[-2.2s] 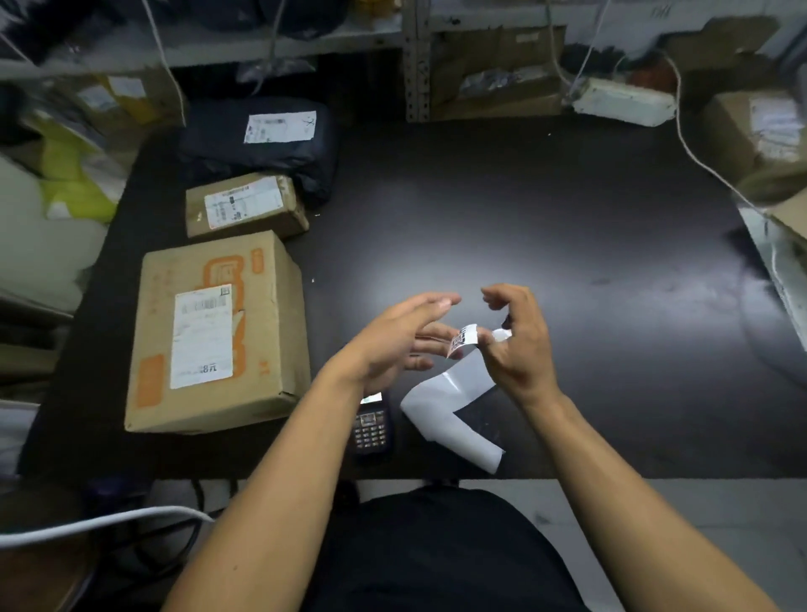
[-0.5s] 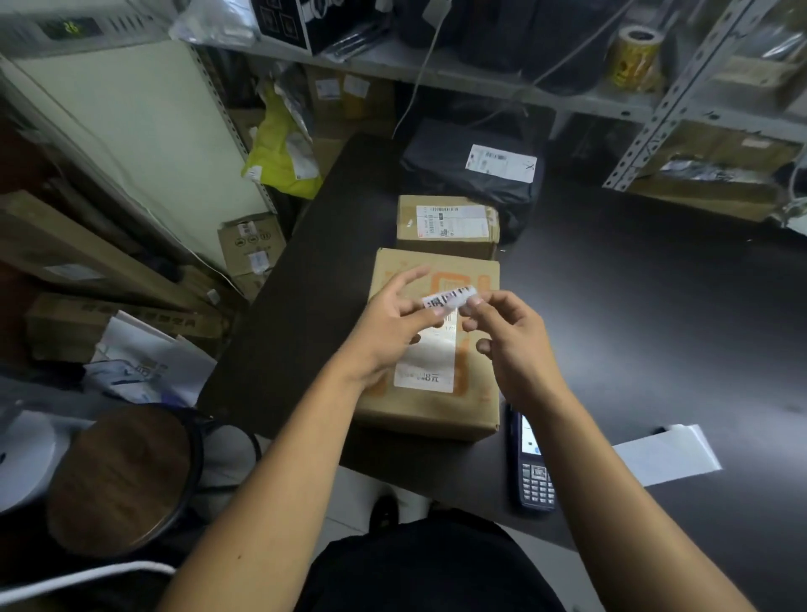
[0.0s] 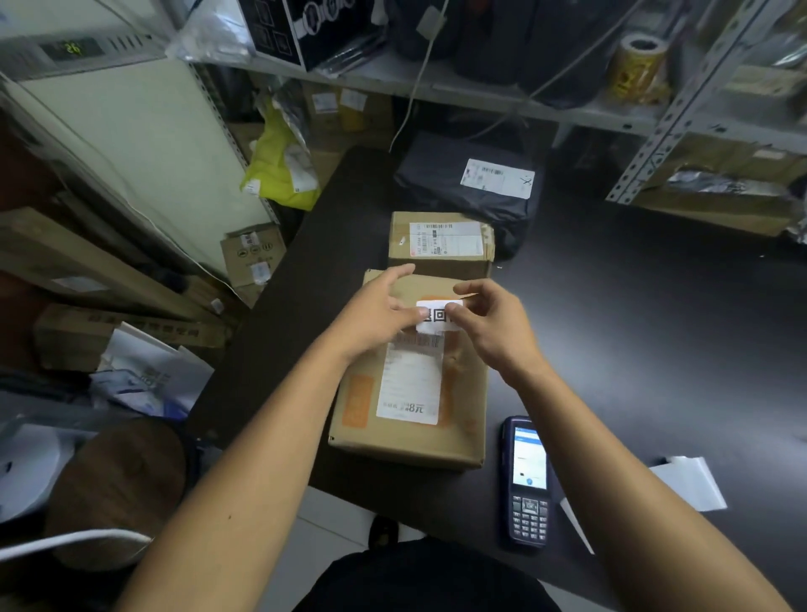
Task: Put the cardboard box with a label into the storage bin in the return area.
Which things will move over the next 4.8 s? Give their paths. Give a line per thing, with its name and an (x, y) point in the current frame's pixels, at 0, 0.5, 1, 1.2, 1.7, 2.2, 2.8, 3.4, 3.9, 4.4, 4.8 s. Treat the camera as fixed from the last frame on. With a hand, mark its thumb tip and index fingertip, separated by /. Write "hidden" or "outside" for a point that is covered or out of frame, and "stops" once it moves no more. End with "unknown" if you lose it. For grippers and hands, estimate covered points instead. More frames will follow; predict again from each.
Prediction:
large cardboard box with orange print: (411, 368) (411, 368) (411, 368) (414, 368) (410, 384) (282, 542) outside outside outside outside outside
white return sticker with black characters: (439, 315) (431, 309) (430, 310) (427, 312) (415, 330) (246, 511) outside outside outside outside outside
left hand: (430, 311)/(415, 262) (423, 298)/(401, 253) (394, 341)/(368, 283) (395, 391)/(369, 315) (393, 424)/(359, 331) outside/(180, 538) outside unknown
right hand: (447, 302)/(452, 291) (451, 296)/(456, 277) (455, 346)/(482, 302) (431, 405)/(471, 336) (418, 426)/(466, 350) outside/(326, 486) outside outside outside outside outside

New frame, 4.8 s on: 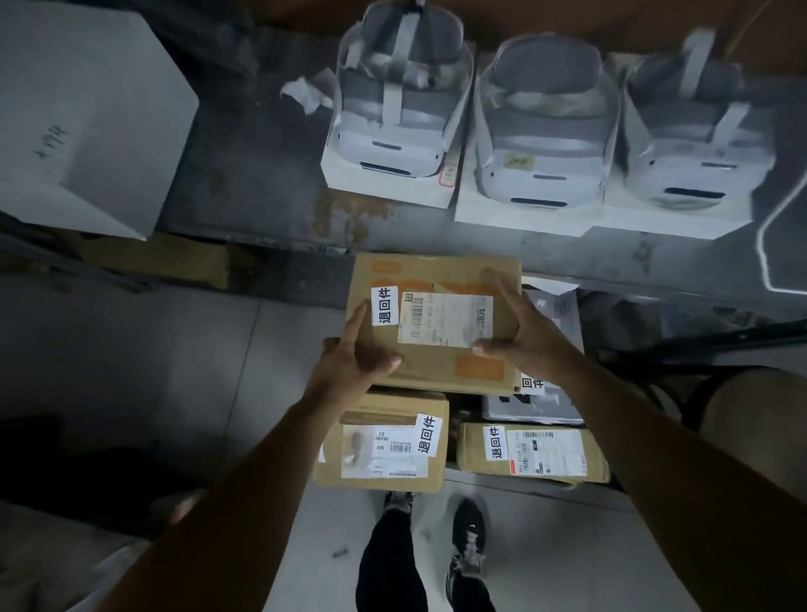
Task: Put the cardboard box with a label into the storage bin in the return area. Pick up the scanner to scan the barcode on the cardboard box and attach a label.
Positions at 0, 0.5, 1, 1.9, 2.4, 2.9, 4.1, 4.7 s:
left hand: (400, 358)/(361, 300) (402, 356)/(367, 297) (464, 364)/(440, 297) outside unknown
right hand: (473, 349)/(489, 268) (462, 356)/(487, 281) (514, 379)/(541, 316) outside unknown

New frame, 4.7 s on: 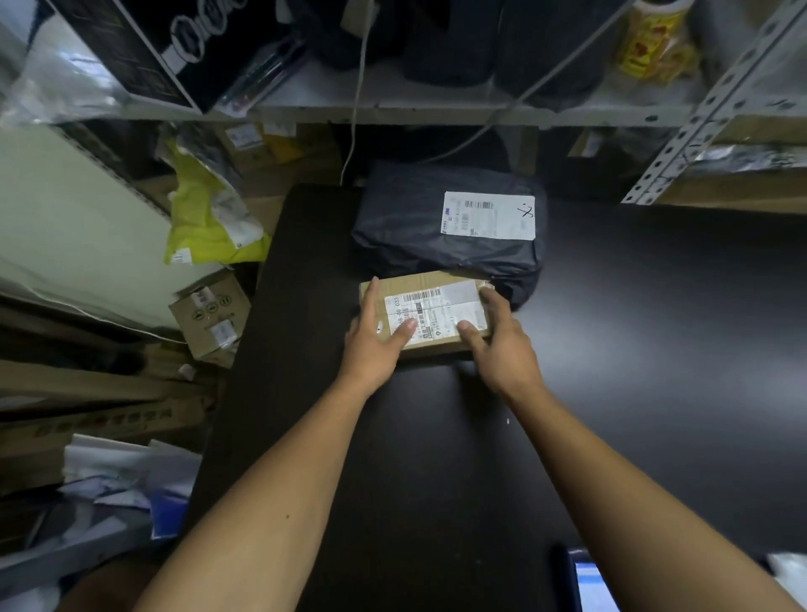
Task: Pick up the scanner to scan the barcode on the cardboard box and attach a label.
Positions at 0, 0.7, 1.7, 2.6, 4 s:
small cardboard box: (426, 313) (420, 458) (476, 532) (471, 540) (472, 550)
handheld barcode scanner: (593, 587) (593, 587) (594, 606) outside outside
left hand: (413, 320)/(374, 276) (399, 487)/(359, 421) (446, 590)/(440, 523) (448, 594)/(439, 526) (444, 598)/(445, 534)
right hand: (461, 322)/(482, 287) (458, 489)/(482, 442) outside/(652, 599) outside outside

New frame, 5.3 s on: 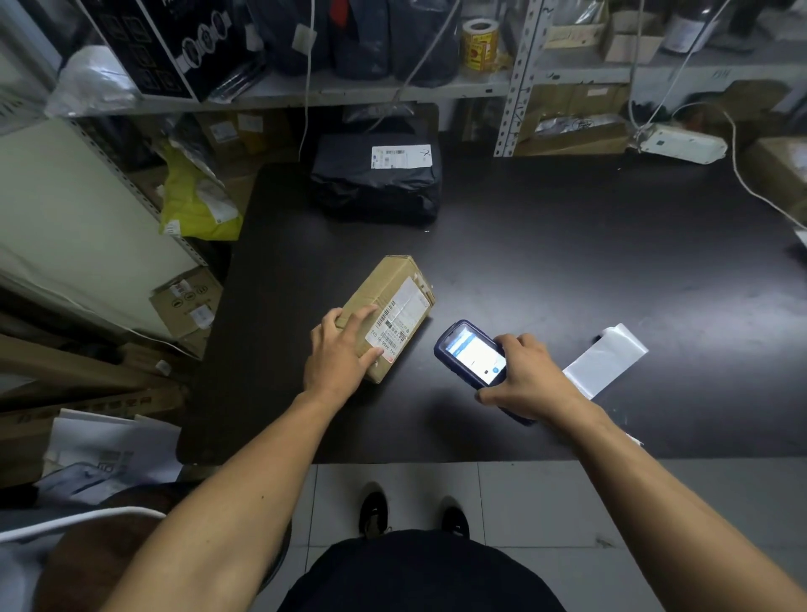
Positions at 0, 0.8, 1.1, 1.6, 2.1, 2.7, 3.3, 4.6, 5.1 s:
small cardboard box: (387, 315) (389, 341) stops
handheld barcode scanner: (479, 361) (460, 364) stops
white label backing strip: (599, 366) (599, 366) (599, 366) (599, 366) (599, 366) (595, 375) (580, 384) (587, 392) (587, 385)
white return sticker with black characters: hidden hidden hidden hidden hidden hidden (613, 340) (621, 343) (669, 332)
left hand: (380, 350)/(370, 305) (392, 366)/(356, 340) (392, 367)/(357, 341) (400, 348)/(388, 319) (553, 339)/(557, 317) (599, 346)/(592, 311) (591, 349)/(595, 315) (615, 344)/(626, 308) (609, 344)/(608, 302)
right hand: (474, 391)/(491, 340) (439, 375)/(481, 361) (435, 374)/(479, 359) (456, 364)/(490, 345) (588, 354)/(607, 341) (613, 356)/(627, 332) (618, 363)/(621, 353) (629, 348)/(632, 348) (684, 333)/(680, 339)

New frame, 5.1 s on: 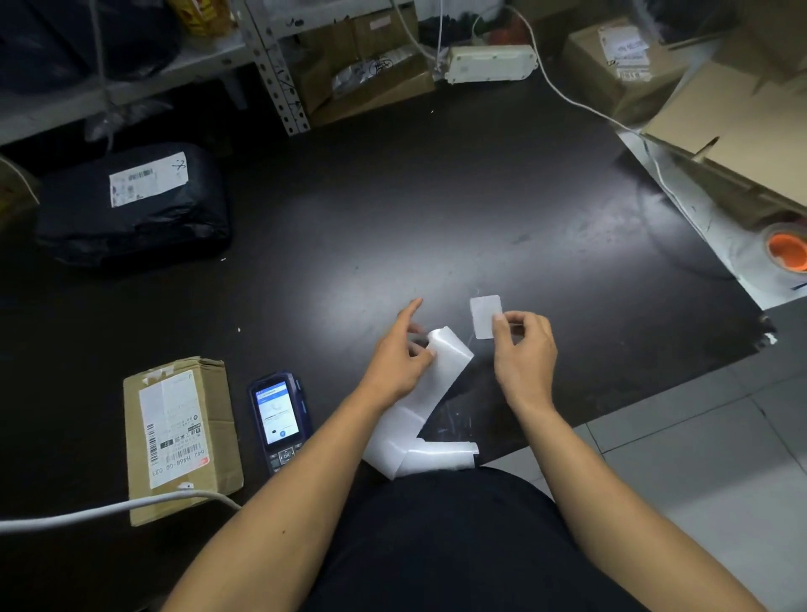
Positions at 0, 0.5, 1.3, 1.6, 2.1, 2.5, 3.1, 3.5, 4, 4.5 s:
small cardboard box: (182, 437) (182, 437) (182, 437) (182, 437) (182, 437) (182, 437) (176, 437) (149, 500) outside outside
white return sticker with black characters: (485, 317) (420, 320) (205, 406) (153, 412) (145, 400) (141, 401) (137, 409) (90, 485) outside outside
left hand: (431, 348)/(421, 298) (399, 297)/(386, 287) (205, 398)/(181, 360) (147, 408)/(123, 367) (135, 397)/(113, 354) (140, 404)/(100, 365) (152, 468)/(130, 419) (131, 542)/(90, 498) outside outside
right hand: (498, 316)/(499, 320) (434, 314)/(452, 309) (223, 395)/(219, 373) (172, 400)/(176, 379) (162, 387)/(177, 356) (159, 392)/(178, 347) (169, 456)/(180, 396) (150, 524)/(146, 455) outside outside

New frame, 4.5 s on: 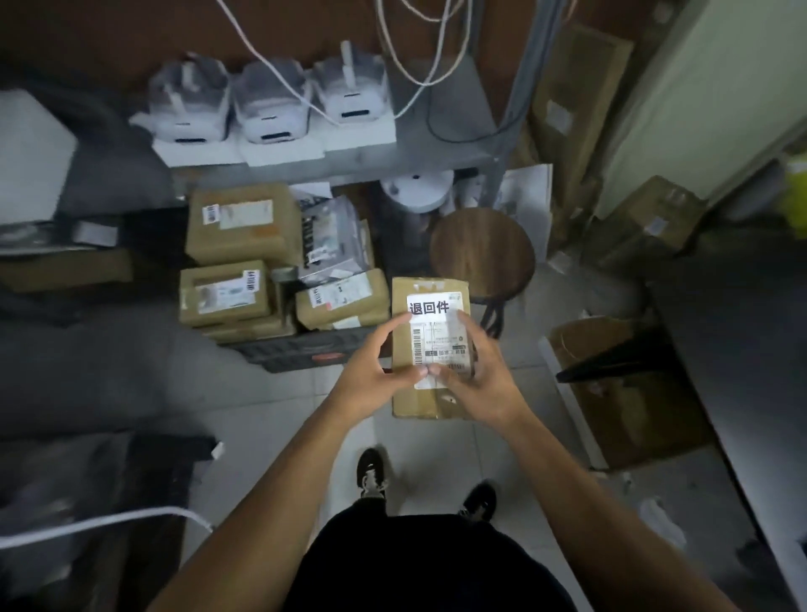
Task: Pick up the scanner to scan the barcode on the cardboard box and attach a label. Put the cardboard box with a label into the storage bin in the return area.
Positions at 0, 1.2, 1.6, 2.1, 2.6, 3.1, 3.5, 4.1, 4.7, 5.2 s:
small cardboard box: (431, 346) (330, 284) (327, 281) (328, 283) (326, 288) (326, 288) (326, 288) (326, 288) hidden hidden
white return sticker with black characters: (429, 307) (304, 287) (303, 287) (305, 288) (302, 290) (302, 290) (302, 290) hidden hidden hidden
left hand: (429, 367)/(413, 315) (313, 293)/(295, 286) (318, 296)/(298, 288) (320, 296)/(296, 289) (322, 288)/(301, 272) (379, 273)/(368, 246) (518, 307)/(519, 268) outside outside outside
right hand: (425, 366)/(454, 308) (351, 289)/(351, 263) (340, 294)/(344, 263) (340, 295)/(346, 267) (342, 278)/(348, 255) (405, 272)/(426, 251) (561, 342)/(599, 323) outside outside outside

